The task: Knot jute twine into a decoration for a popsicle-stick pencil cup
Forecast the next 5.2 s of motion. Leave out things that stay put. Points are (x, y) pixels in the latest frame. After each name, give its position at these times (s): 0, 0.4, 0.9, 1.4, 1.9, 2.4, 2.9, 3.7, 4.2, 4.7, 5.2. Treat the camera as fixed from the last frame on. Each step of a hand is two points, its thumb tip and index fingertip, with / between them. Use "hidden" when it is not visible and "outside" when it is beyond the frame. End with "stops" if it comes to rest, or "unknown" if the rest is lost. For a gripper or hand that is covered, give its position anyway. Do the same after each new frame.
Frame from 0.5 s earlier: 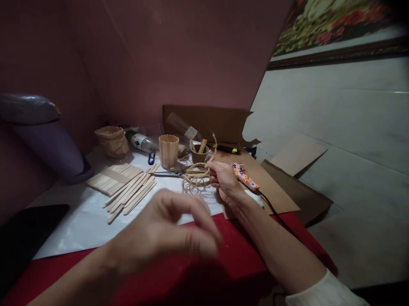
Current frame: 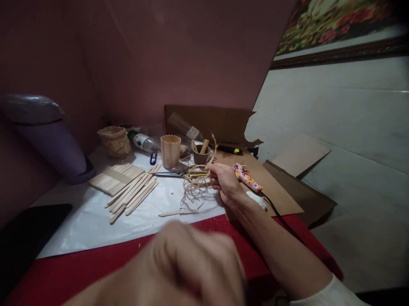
length of jute twine: (201, 174) (204, 175) (202, 176) (201, 176) (205, 174) (203, 174) (203, 175) (206, 174) (207, 175) (209, 174) (211, 175)
right hand: (207, 164)/(209, 170) (207, 164)/(208, 170) (204, 167)/(211, 173) (204, 167)/(210, 173) (211, 162)/(213, 168) (209, 163)/(211, 169) (210, 163)/(211, 169) (214, 161)/(216, 166) (215, 161)/(217, 165) (218, 159)/(219, 163) (218, 159)/(219, 163)

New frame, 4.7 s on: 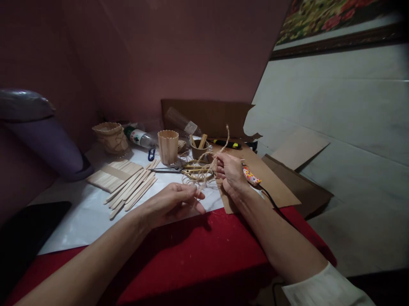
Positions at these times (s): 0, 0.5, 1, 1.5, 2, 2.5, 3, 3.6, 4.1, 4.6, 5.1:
length of jute twine: (206, 169) (209, 170) (208, 170) (205, 168) (206, 167) (201, 169) (198, 172) (191, 178) (191, 179) (185, 177) (185, 180)
left hand: (199, 189)/(205, 199) (205, 209)/(193, 209) (206, 211)/(199, 212) (200, 186)/(200, 181) (210, 189)/(212, 192) (203, 186)/(198, 196) (205, 198)/(203, 198) (200, 187)/(197, 197) (196, 179)/(201, 192) (186, 175)/(188, 176) (189, 180)/(188, 182)
right hand: (216, 153)/(217, 158) (216, 153)/(217, 157) (215, 154)/(217, 158) (210, 156)/(212, 160) (212, 154)/(213, 160) (204, 159)/(207, 165) (199, 162)/(202, 169) (190, 170)/(193, 180) (190, 169)/(196, 179) (184, 176)/(190, 185) (185, 180)/(189, 190)

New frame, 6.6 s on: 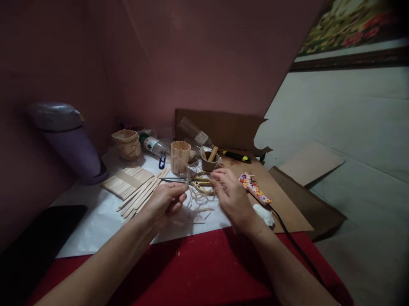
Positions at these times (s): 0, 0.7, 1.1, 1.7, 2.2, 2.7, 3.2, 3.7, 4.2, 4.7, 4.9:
length of jute twine: (196, 189) (200, 196) (197, 197) (196, 195) (196, 192) (198, 188) (204, 188) (210, 188) (199, 194) stops
left hand: (191, 187)/(184, 195) (204, 192)/(197, 200) (203, 195)/(196, 201) (192, 193)/(194, 195) (179, 188)/(182, 190) (181, 180)/(183, 176) (200, 197)/(199, 195) (200, 211)/(193, 218) (205, 199)/(204, 200) (202, 199)/(197, 206) (202, 198)/(195, 205)
right hand: (212, 180)/(209, 182) (201, 187)/(199, 200) (198, 194)/(203, 205) (198, 194)/(205, 204) (199, 191)/(206, 202) (202, 186)/(208, 195) (204, 184)/(207, 190) (213, 177)/(218, 183) (198, 192)/(204, 206) (199, 192)/(202, 207) (201, 199)/(204, 208)

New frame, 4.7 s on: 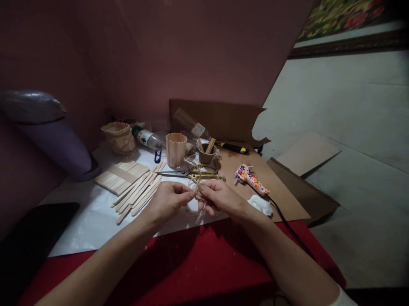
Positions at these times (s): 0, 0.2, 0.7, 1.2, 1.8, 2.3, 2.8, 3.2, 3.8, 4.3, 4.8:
length of jute twine: (197, 190) (196, 190) (197, 192) (189, 190) (195, 186) (197, 185) (198, 188) (195, 189) (194, 189) (198, 185) (198, 193)
left hand: (198, 191)/(194, 199) (199, 191)/(192, 199) (197, 192)/(190, 197) (189, 184)/(186, 189) (196, 184)/(191, 193) (194, 185)/(188, 193) (198, 187)/(191, 197) (197, 187)/(195, 193) (192, 189)/(190, 194) (198, 190)/(195, 197) (200, 193)/(202, 200)
right hand: (195, 185)/(198, 200) (198, 192)/(201, 201) (200, 193)/(204, 199) (193, 201)/(199, 213) (196, 179)/(190, 190) (208, 195)/(201, 194) (194, 184)/(195, 199) (196, 194)/(199, 203) (196, 191)/(198, 202) (197, 191)/(200, 198) (198, 199)/(197, 204)

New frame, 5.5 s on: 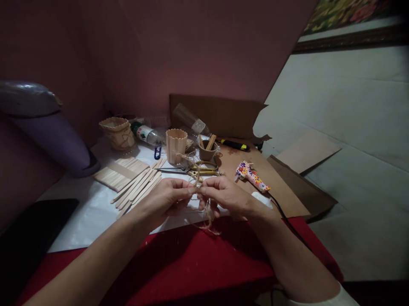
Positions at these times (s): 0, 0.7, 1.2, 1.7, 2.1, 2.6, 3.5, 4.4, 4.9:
left hand: (200, 189)/(189, 198) (198, 190)/(192, 196) (199, 185)/(189, 194) (199, 188)/(191, 195) (198, 187)/(190, 196) (193, 185)/(188, 192) (198, 184)/(191, 194) (198, 186)/(196, 192) (204, 203)/(212, 206)
right hand: (197, 190)/(201, 200) (201, 193)/(201, 200) (198, 189)/(206, 197) (200, 185)/(202, 190) (200, 185)/(202, 194) (205, 174)/(207, 185) (198, 178)/(196, 192) (199, 190)/(204, 199) (201, 182)/(203, 188)

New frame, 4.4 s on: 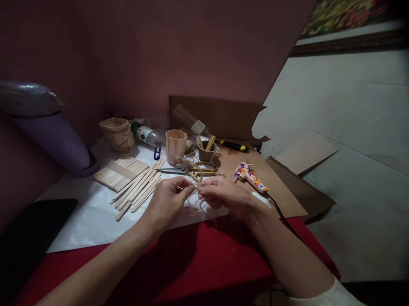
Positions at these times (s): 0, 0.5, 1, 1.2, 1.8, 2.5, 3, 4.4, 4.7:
left hand: (197, 186)/(195, 193) (203, 204)/(211, 206) unknown
right hand: (198, 190)/(204, 199) (200, 182)/(202, 188) (200, 190)/(211, 192) (200, 194)/(209, 197) (198, 192)/(198, 201) (201, 187)/(207, 198) (201, 197)/(204, 209) (198, 196)/(198, 203) (196, 192)/(199, 199)

